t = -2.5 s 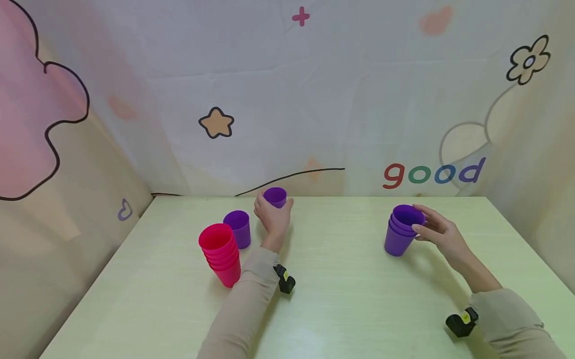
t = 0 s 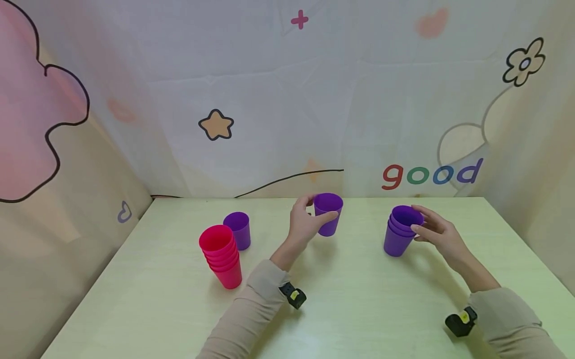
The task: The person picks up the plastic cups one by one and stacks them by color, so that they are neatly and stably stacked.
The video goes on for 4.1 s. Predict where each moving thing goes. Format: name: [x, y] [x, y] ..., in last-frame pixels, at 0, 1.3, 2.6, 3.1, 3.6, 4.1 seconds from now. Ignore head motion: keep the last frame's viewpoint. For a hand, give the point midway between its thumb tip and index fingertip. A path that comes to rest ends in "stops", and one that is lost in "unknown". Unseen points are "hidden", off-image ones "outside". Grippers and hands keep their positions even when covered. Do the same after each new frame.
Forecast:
purple plastic cup: [328, 214] [376, 197] [409, 194] [411, 202] [410, 211] [408, 216]
left hand: [329, 202] [374, 186] [405, 183] [407, 193] [406, 205] [402, 210]

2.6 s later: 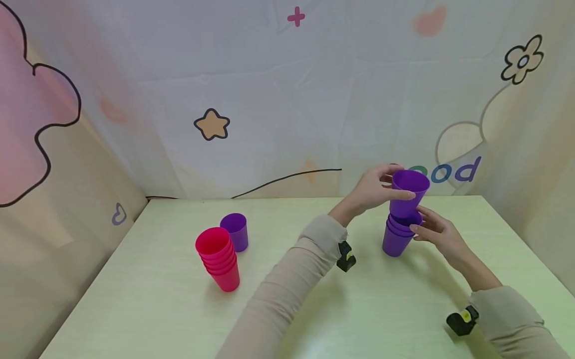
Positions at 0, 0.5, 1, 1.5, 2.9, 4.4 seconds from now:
purple plastic cup: [408, 193] [410, 202] [409, 211] [407, 216] stops
left hand: [404, 182] [406, 192] [405, 205] [401, 210] [356, 228] [275, 232]

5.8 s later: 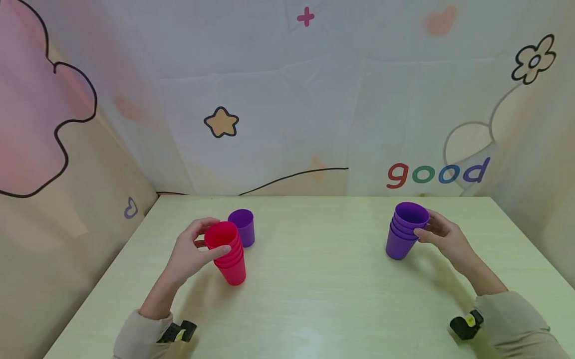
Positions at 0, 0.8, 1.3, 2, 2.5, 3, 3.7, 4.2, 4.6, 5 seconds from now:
stack of red plastic cups: [227, 253] [246, 249] [263, 241] [284, 227] [288, 221] stops
left hand: [232, 229] [250, 223] [267, 216] [288, 202] [292, 195] [291, 198] [271, 203] [251, 211] [243, 214] [246, 216]

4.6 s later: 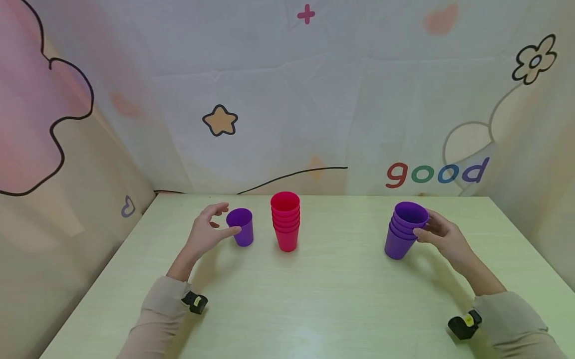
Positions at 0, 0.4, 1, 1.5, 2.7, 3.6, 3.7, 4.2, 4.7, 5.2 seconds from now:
purple plastic cup: [241, 226] [241, 226] [243, 227] [241, 228] [284, 239] [334, 231] [340, 229] [366, 214] [383, 202] [396, 187]
left hand: [242, 213] [244, 215] [245, 216] [244, 215] [278, 226] [329, 219] [335, 218] [359, 206] [378, 194] [393, 179]

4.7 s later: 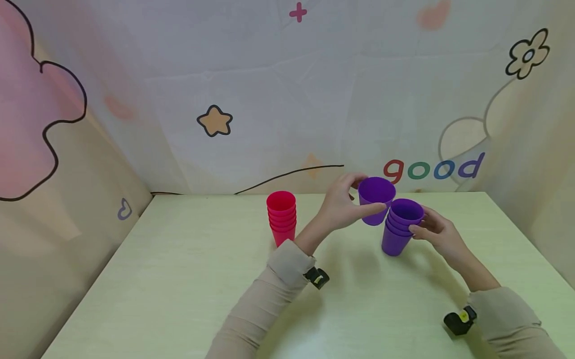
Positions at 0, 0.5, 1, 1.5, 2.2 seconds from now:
purple plastic cup: [376, 200] [390, 185] [408, 187] [410, 201] [407, 208]
left hand: [374, 192] [388, 176] [404, 179] [406, 194] [400, 201]

